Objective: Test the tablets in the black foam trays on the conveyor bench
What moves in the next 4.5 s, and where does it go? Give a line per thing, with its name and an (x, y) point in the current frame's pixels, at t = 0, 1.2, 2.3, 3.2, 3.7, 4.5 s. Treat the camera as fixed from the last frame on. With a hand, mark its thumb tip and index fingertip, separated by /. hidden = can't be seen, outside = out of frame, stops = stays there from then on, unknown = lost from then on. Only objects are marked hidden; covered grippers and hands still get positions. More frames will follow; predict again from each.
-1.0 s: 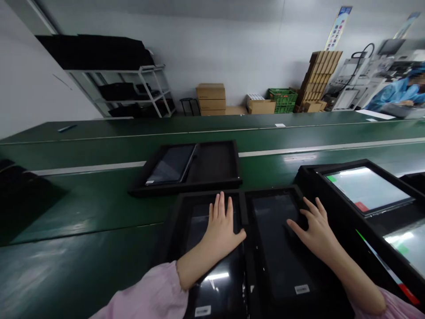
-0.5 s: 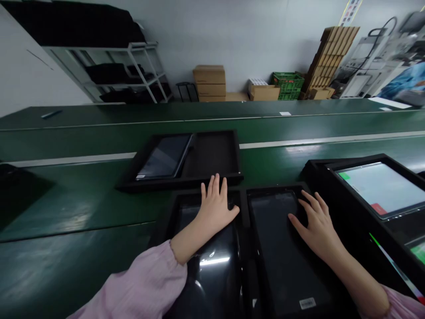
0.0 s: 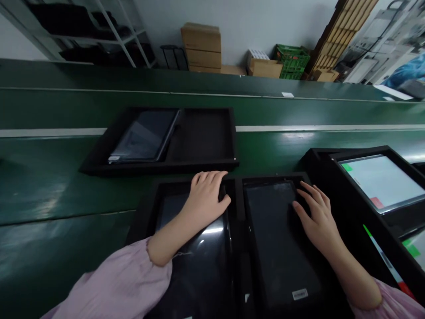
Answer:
black foam tray with two tablets: (243, 246) (239, 250) (239, 250) (241, 233) stops
right hand: (293, 201)/(291, 191) (313, 210)/(309, 188) (310, 213)/(305, 190) (306, 261)/(287, 254) (313, 256)/(300, 236) (291, 273)/(275, 269)

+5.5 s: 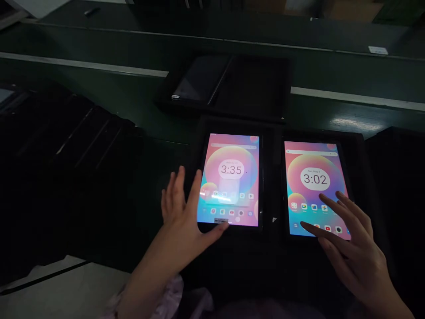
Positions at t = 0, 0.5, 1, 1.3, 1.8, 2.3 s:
left hand: (225, 212)/(198, 168) (198, 204)/(171, 172) (199, 201)/(171, 173) (199, 202)/(172, 172) (200, 200)/(173, 172) (195, 192)/(175, 169)

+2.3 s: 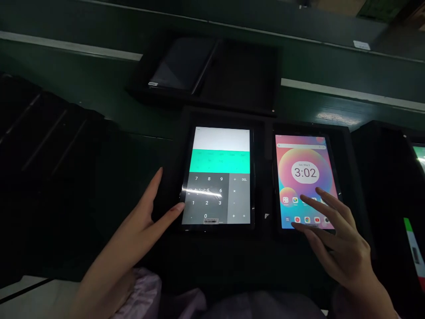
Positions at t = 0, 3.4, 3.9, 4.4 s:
right hand: (305, 226)/(293, 226) (343, 173)/(325, 170) (337, 173)/(321, 169) (323, 174)/(304, 167)

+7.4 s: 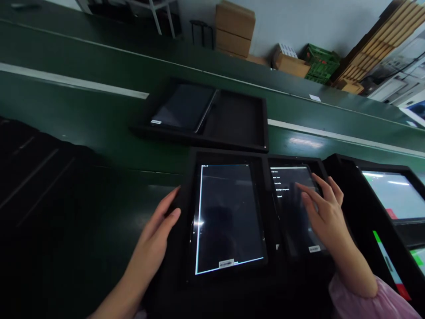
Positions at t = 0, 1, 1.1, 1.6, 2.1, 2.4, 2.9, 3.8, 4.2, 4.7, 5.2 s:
left hand: (178, 200)/(179, 188) (198, 177)/(186, 167) (197, 177)/(185, 167) (196, 178)/(186, 168) (196, 181)/(188, 167) (195, 183)/(188, 168) (206, 185)/(187, 166) (204, 170)/(191, 151) (201, 168)/(191, 151) (202, 181)/(191, 156) (202, 180)/(185, 161)
right hand: (303, 195)/(294, 185) (314, 193)/(302, 189) (314, 193)/(301, 189) (308, 195)/(294, 195) (292, 208)/(279, 207) (290, 208)/(280, 210) (305, 199)/(293, 200) (298, 188)/(291, 178) (295, 189)/(287, 177) (313, 187)/(300, 183) (296, 191)/(287, 189)

